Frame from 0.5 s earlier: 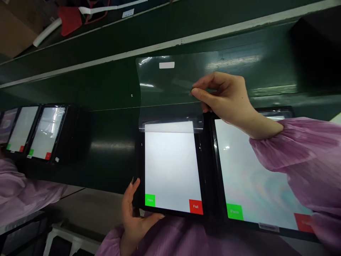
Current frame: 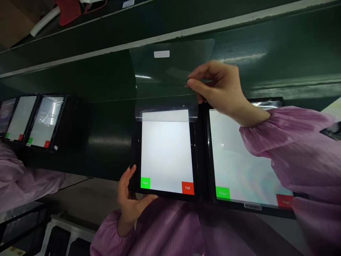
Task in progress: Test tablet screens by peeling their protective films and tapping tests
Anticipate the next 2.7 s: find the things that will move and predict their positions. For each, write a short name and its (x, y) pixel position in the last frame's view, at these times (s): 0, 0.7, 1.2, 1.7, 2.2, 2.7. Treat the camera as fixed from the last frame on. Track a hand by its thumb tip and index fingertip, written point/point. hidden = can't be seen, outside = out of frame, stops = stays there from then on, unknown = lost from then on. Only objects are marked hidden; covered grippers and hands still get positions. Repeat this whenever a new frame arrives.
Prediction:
clear protective film with label: (168, 80) (163, 98) (163, 132) (165, 157) stops
left hand: (154, 191)/(127, 169) (153, 190)/(130, 171) (152, 191)/(131, 172) (148, 200)/(143, 182) (150, 191)/(141, 163) (125, 151)/(112, 127)
right hand: (183, 82)/(189, 80) (197, 122)/(190, 113) (193, 157)/(177, 140) (235, 209)/(217, 197) (254, 200)/(239, 180) (299, 111)/(273, 98)

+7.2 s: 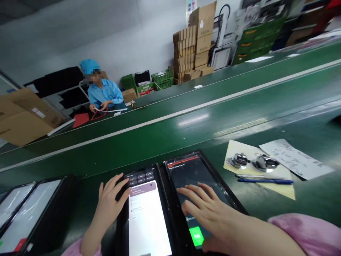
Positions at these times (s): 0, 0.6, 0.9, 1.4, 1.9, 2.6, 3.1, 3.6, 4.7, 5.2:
left hand: (127, 188)/(129, 181) (132, 187)/(134, 181) (131, 187)/(134, 181) (131, 187)/(134, 181) (131, 186)/(133, 181) (152, 189)/(154, 180) (144, 193)/(146, 183) (137, 196)/(140, 186) (113, 175)/(122, 171) (115, 175)/(123, 171)
right hand: (209, 253)/(186, 213) (176, 183)/(175, 178) (199, 234)/(185, 206) (187, 185)/(179, 167) (188, 195)/(182, 181) (176, 176)/(174, 170) (179, 173)/(176, 171) (178, 170)/(175, 172) (203, 163)/(198, 145) (205, 165)/(200, 145)

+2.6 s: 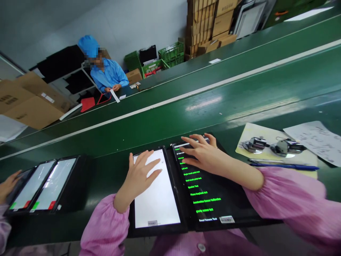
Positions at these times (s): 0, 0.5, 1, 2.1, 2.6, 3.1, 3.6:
black tablet: (153, 188) (153, 188) (153, 188) (154, 187) (154, 186) (154, 186) (144, 136)
black tablet: (209, 183) (209, 183) (209, 183) (211, 179) (211, 180) (212, 181) (181, 128)
black foam tray: (178, 186) (178, 186) (178, 186) (180, 185) (179, 183) (179, 184) (161, 134)
clear protective film with label: (153, 188) (153, 188) (153, 188) (154, 187) (154, 186) (154, 186) (144, 136)
left hand: (158, 169)/(160, 161) (150, 172)/(153, 163) (144, 175)/(147, 166) (121, 155)/(130, 153) (123, 155)/(130, 153) (132, 194)/(128, 178) (132, 151)/(130, 150)
right hand: (183, 158)/(180, 152) (186, 155)/(182, 153) (185, 152)/(182, 154) (213, 146)/(209, 127) (216, 147)/(211, 127) (246, 203)/(235, 159) (201, 140)/(199, 126)

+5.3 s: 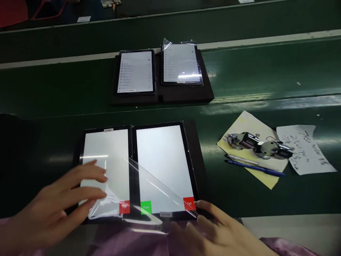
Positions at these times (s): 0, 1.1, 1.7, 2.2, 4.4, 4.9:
clear protective film with label: (147, 196) (160, 109) (160, 107) (161, 107) (169, 165) (169, 165)
clear protective film with label: (106, 169) (106, 169) (106, 169) (103, 162) hidden (73, 188)
right hand: (188, 240)/(176, 233) (181, 100)/(184, 102) (180, 102)/(183, 101) (174, 102)/(183, 103) (157, 155)/(147, 146) unknown

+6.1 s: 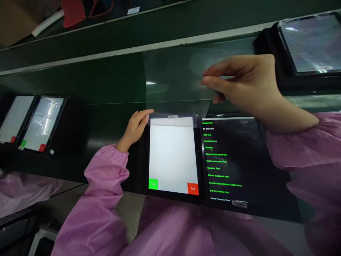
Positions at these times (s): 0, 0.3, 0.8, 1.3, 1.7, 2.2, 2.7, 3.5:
clear protective film with label: (173, 85) (173, 90) (172, 94) (176, 94) (175, 109) (171, 127) (178, 158) (178, 158)
left hand: (149, 115)/(154, 111) (138, 135)/(137, 121) (159, 192)/(138, 166) (158, 191)/(138, 165) (159, 193)/(140, 166) (152, 172)/(146, 150) (135, 197)/(135, 169) (154, 189)/(153, 167)
right hand: (200, 81)/(203, 78) (200, 89)/(202, 88) (198, 95)/(197, 90) (204, 96)/(203, 91) (206, 120)/(204, 117) (203, 138)/(200, 137) unknown

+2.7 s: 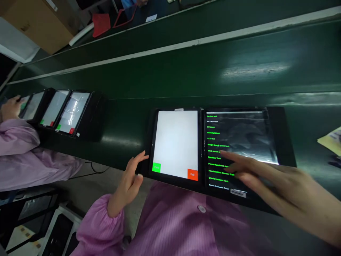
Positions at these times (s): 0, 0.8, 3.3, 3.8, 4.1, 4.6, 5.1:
left hand: (141, 173)/(143, 152) (158, 172)/(159, 153) (164, 106)/(157, 102) (154, 155)/(148, 140) (157, 162)/(149, 141) (161, 128)/(161, 117) (164, 123)/(167, 119)

